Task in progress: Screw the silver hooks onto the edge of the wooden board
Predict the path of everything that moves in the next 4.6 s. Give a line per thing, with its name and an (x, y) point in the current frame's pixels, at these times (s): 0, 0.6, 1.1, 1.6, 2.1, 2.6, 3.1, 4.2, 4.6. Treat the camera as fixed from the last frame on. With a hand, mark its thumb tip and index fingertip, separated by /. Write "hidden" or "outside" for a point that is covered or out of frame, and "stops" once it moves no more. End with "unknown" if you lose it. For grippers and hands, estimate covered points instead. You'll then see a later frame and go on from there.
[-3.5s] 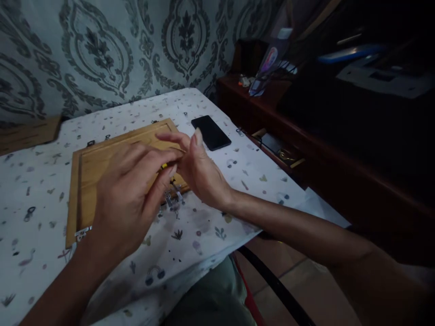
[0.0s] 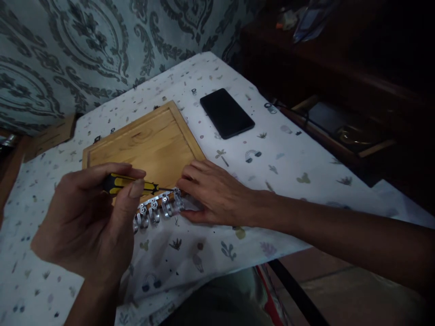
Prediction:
yellow and black screwdriver: (139, 185) (142, 188) (146, 189) (150, 180) (164, 186) (166, 187) (167, 185) (142, 183) (149, 180)
left hand: (135, 174)/(125, 163) (136, 176)/(126, 168) (143, 180)/(132, 170) (147, 169)/(145, 162) (121, 141)/(144, 171) (153, 143)/(154, 179) (176, 136)/(157, 177) (128, 134)/(131, 180) (126, 134)/(140, 166)

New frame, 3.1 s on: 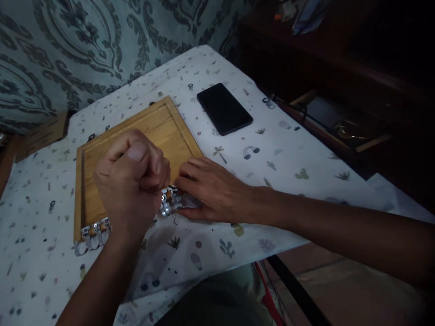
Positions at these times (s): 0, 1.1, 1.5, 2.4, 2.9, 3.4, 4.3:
yellow and black screwdriver: (162, 185) (135, 182) (143, 179) (140, 185) (130, 195) (148, 211) (147, 181)
left hand: (170, 132)/(152, 176) (118, 131)/(123, 180) (117, 131)/(133, 165) (144, 146)/(144, 190) (139, 162)/(148, 202) (180, 185)/(176, 212) (143, 134)/(154, 180)

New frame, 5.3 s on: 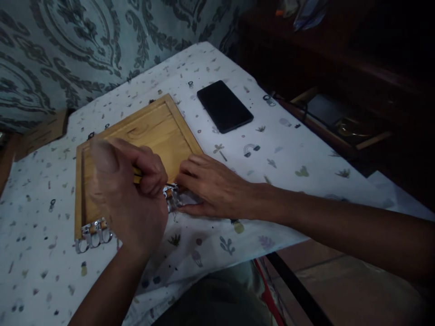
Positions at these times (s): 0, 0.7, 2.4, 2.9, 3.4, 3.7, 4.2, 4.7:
yellow and black screwdriver: (141, 177) (139, 172) (130, 167) (130, 178) (134, 179) (137, 186) (134, 191) (131, 187)
left hand: (121, 100)/(147, 179) (151, 114)/(132, 170) (27, 62)/(53, 153) (91, 129)/(106, 170) (92, 133)/(115, 171) (94, 132)/(124, 183) (144, 142)/(145, 199) (156, 140)/(153, 189)

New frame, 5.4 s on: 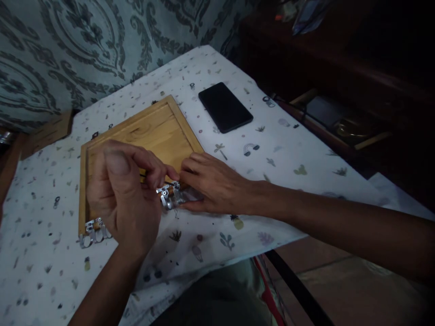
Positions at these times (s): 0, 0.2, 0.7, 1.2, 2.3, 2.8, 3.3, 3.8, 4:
yellow and black screwdriver: (145, 177) (146, 175) (143, 173) (156, 185) hidden hidden hidden (130, 184) (132, 183)
left hand: (121, 130)/(153, 166) (121, 133)/(152, 166) (127, 131)/(147, 168) (153, 151)/(162, 188) (184, 146)/(146, 188) (182, 145)/(146, 184) (149, 140)/(133, 187) (114, 144)/(119, 188) (119, 144)/(121, 186)

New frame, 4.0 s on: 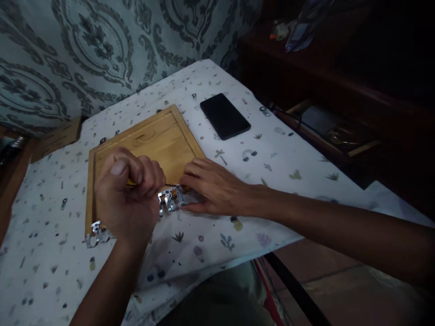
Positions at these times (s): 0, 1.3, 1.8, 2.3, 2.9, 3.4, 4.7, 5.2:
yellow and black screwdriver: (144, 184) hidden outside outside (19, 317) outside (13, 236) outside
right hand: (178, 210)/(182, 190) (187, 172)/(201, 182) (182, 191)/(213, 200) (190, 239)/(227, 236) (191, 234)/(226, 236) (122, 323)/(143, 310) outside/(121, 322) outside/(122, 323)

